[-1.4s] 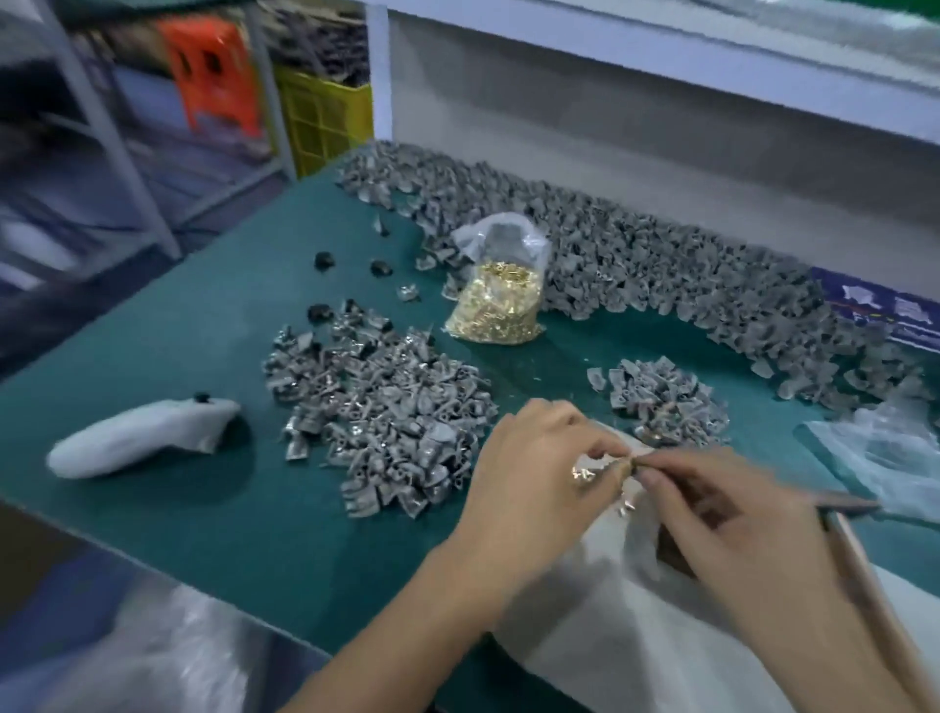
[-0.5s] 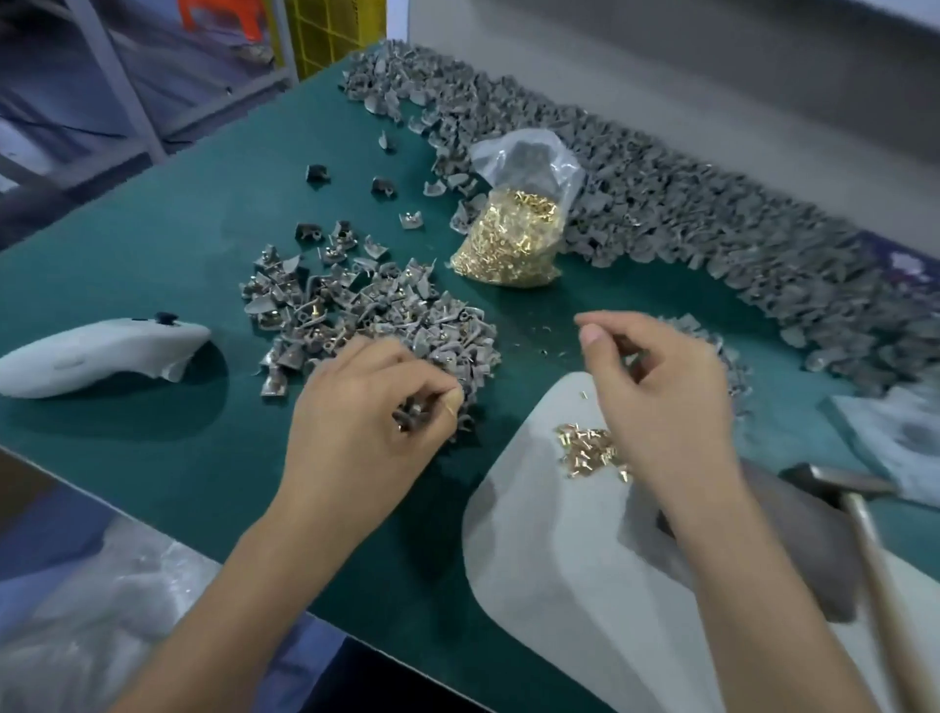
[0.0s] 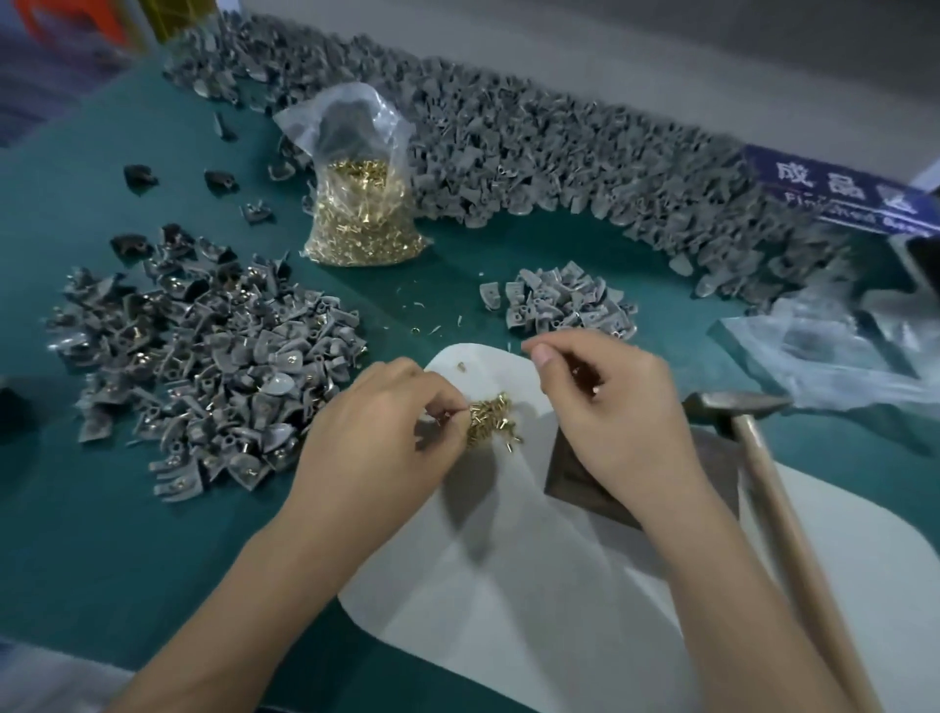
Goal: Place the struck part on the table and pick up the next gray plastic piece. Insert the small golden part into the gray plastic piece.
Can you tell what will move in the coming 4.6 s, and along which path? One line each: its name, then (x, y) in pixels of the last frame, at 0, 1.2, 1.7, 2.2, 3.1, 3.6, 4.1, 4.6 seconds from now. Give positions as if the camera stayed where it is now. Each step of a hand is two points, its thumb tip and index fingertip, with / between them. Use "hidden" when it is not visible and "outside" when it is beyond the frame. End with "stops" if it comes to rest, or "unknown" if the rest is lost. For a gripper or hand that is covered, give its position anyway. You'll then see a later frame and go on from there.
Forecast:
small gray plastic piece: hidden hidden hidden hidden hidden hidden (555, 352) (606, 325)
left hand: (459, 416)/(461, 422) (445, 368)/(447, 375) (443, 347)/(451, 352) (469, 365)/(463, 369) (598, 321)/(603, 321) (564, 367)/(545, 345) (559, 355)/(557, 337) (577, 328)/(601, 311)
right hand: (547, 351)/(528, 352) (612, 345)/(618, 380) (632, 331)/(619, 360) (600, 344)/(595, 364) (618, 338)/(614, 328) (628, 336)/(625, 339) stops

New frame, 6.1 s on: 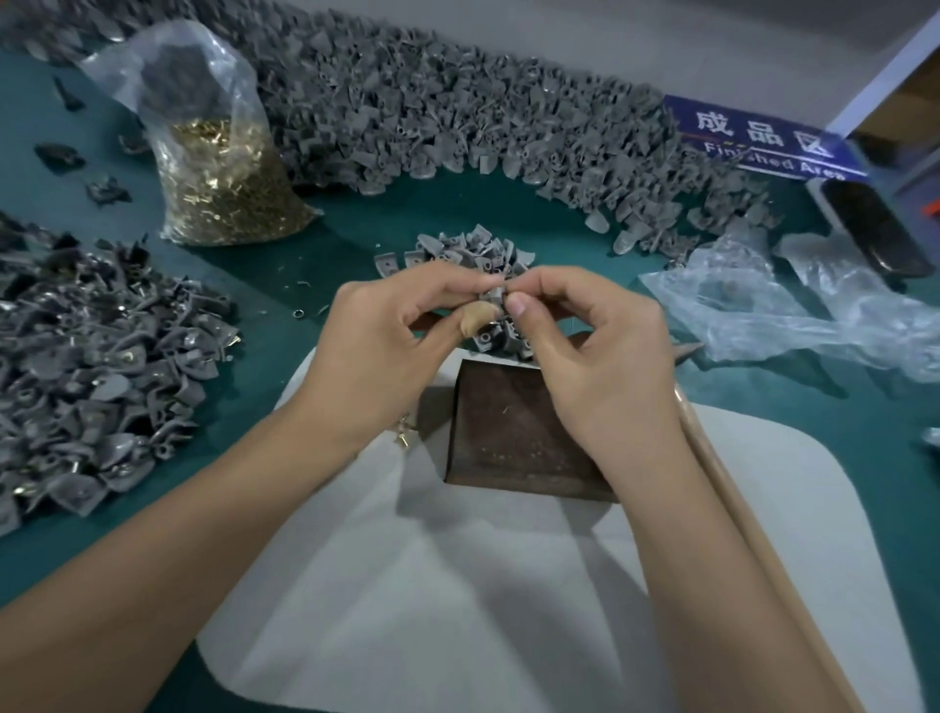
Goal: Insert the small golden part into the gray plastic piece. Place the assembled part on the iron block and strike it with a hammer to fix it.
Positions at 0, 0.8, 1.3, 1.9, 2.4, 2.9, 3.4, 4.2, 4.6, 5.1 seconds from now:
wooden-handled hammer: (692, 419) (692, 419) (692, 419) (692, 419) (739, 364) (646, 373) (650, 365) (620, 375) stops
small gray plastic piece: (496, 298) (503, 307) (507, 303) (519, 308) (539, 384) (546, 378) (544, 376) (539, 381) stops
small golden rivet: hidden (504, 303) (509, 299) (524, 343) (538, 380) (541, 376) (539, 376) stops
left hand: (486, 307)/(491, 273) (493, 315)/(499, 292) (495, 311)/(503, 290) (518, 320)/(514, 314) (531, 379)/(527, 371) stops
right hand: (519, 301)/(509, 294) (518, 316)/(510, 316) (520, 313)/(514, 310) (663, 287)/(646, 285) (726, 387)/(727, 389) (644, 387)/(641, 419) (647, 380)/(643, 408) (619, 389)/(626, 429) (627, 392)/(617, 413) (620, 388)/(630, 424)

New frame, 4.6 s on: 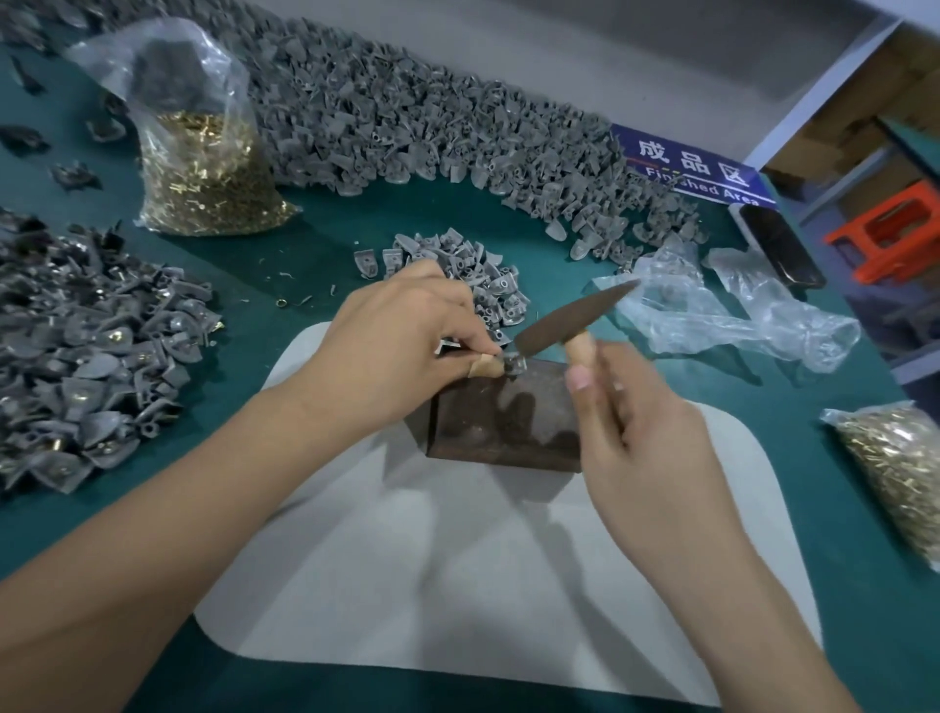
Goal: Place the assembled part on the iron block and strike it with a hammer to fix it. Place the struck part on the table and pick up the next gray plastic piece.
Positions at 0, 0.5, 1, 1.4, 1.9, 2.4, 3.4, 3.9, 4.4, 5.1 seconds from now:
wooden-handled hammer: (583, 353) (580, 352) (607, 334) (590, 350) (635, 363) (644, 383) stops
small gray plastic piece: (513, 362) (507, 364) (510, 362) (507, 352) (514, 351) (490, 307) (476, 275) (474, 271) (471, 273) (473, 281)
small golden rivet: (510, 362) (508, 361) (507, 361) (503, 346) (499, 328) (495, 310) hidden hidden hidden hidden
left hand: (508, 370)/(502, 356) (504, 365)/(500, 354) (504, 366)/(499, 357) (507, 362)/(487, 359) (508, 359)/(495, 356) (475, 309)/(481, 298) (456, 277)/(457, 273) (463, 278)/(463, 257) (451, 272)/(454, 256) (469, 289)/(469, 271)
right hand: (589, 365)/(580, 386) (582, 363)/(590, 397) (604, 352)/(606, 387) (590, 362)/(588, 392) (639, 362)/(628, 402) (497, 323)/(487, 290) (492, 287)/(486, 261) (489, 285)/(487, 263) (496, 291)/(494, 258) (490, 280)/(484, 274)

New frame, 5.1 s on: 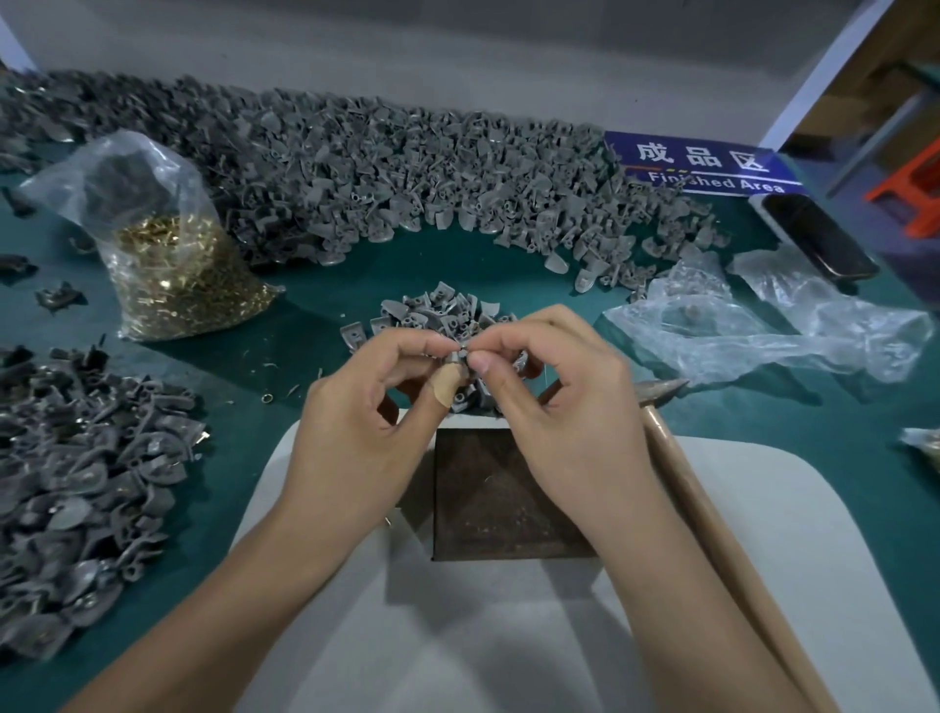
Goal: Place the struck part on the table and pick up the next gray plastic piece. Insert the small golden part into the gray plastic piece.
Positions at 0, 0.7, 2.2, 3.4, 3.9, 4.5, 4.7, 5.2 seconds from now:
wooden-handled hammer: (676, 459) (676, 459) (676, 459) hidden hidden (699, 427) (672, 444) (636, 444)
small gray plastic piece: (460, 359) (469, 371) (464, 363) (470, 373) (465, 356) (513, 442) (521, 439) (531, 444)
small golden rivet: hidden hidden hidden hidden hidden (510, 438) (520, 439) (529, 443)
left hand: (456, 369)/(454, 349) (460, 379)/(463, 369) (456, 364)/(455, 348) (461, 375)/(464, 360) (460, 367)/(458, 354) (502, 438)/(500, 435) (512, 449)/(499, 457) (515, 451)/(503, 463)
right hand: (480, 353)/(471, 349) (485, 371)/(472, 371) (479, 365)/(472, 368) (483, 377)/(475, 380) (527, 351)/(500, 334) (687, 425)/(691, 442) (666, 438)/(655, 434) (650, 451)/(641, 388)

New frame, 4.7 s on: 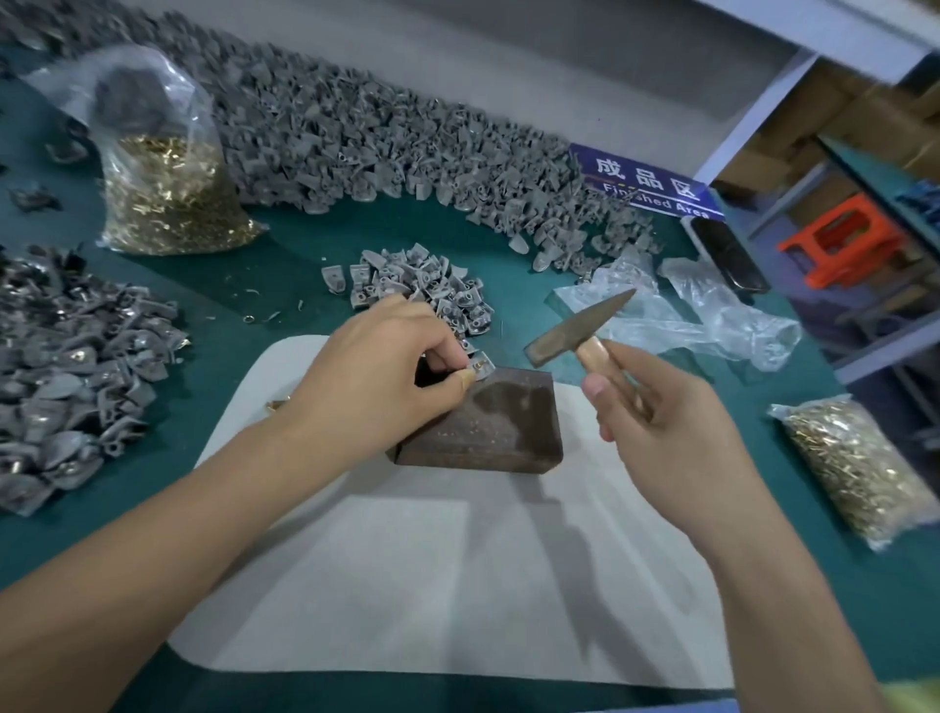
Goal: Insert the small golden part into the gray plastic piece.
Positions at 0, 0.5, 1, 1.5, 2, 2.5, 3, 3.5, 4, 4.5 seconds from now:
wooden-handled hammer: (596, 359) (570, 350) (549, 360) (549, 364) (564, 362) (565, 363) (553, 373) (599, 378) (580, 412) (550, 420)
small gray plastic piece: (480, 365) (487, 369) (479, 373) (481, 372) (487, 368) (485, 370) (485, 370) (487, 371) (490, 381) (485, 380)
left hand: (471, 373)/(461, 377) (474, 376)/(464, 380) (476, 378)/(466, 381) (478, 378)/(464, 384) (480, 384)/(462, 393) (479, 386)/(464, 395) (486, 384)/(464, 395) (471, 370)/(468, 371) (473, 377)/(478, 366) (475, 377)/(479, 369)
right hand: (593, 369)/(585, 369) (580, 373)/(579, 327) (562, 379)/(557, 331) (564, 383)/(562, 339) (569, 381)/(568, 334) (569, 385)/(573, 337) (563, 394)/(536, 397) (596, 416)/(583, 385) (587, 425)/(569, 374) (560, 438)/(546, 392)

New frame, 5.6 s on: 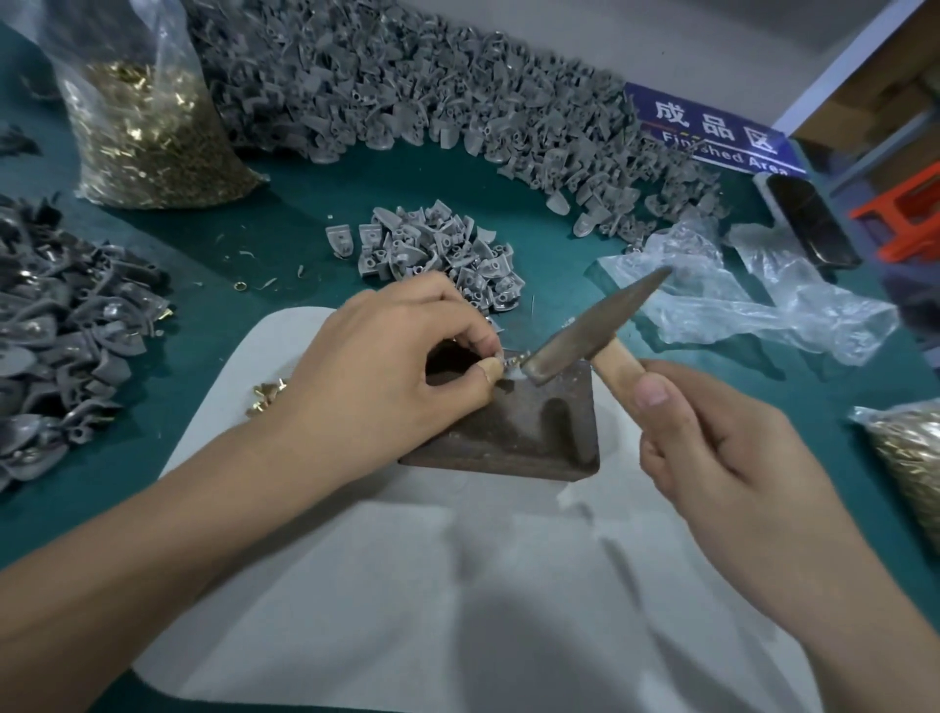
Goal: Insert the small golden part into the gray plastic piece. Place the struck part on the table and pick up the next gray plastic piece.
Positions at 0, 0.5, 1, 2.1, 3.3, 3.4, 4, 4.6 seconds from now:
wooden-handled hammer: (623, 369) (593, 408) (593, 381) (659, 370) (650, 391) stops
dark brown iron block: (504, 415) (504, 415) (504, 415) (504, 415) (469, 450) (478, 423) (489, 419) (489, 419)
small gray plastic piece: (514, 365) (520, 366) (514, 372) (509, 342) (395, 255) (398, 254) (417, 257) (506, 319)
small golden rivet: (513, 363) hidden hidden hidden (449, 344) (449, 344) hidden hidden
left hand: (506, 361)/(497, 362) (503, 371)/(500, 370) (498, 371)/(500, 369) (482, 346)/(484, 343) (407, 260)/(401, 259) (410, 258)/(402, 256) (416, 266)/(411, 261) (485, 321)/(490, 318)
right hand: (645, 377)/(613, 425) (621, 443)/(592, 378) (622, 412)/(592, 363) (680, 392)/(659, 397) (425, 556)/(435, 365) (427, 529)/(446, 356) (449, 337)/(475, 331) (531, 297)/(534, 312)

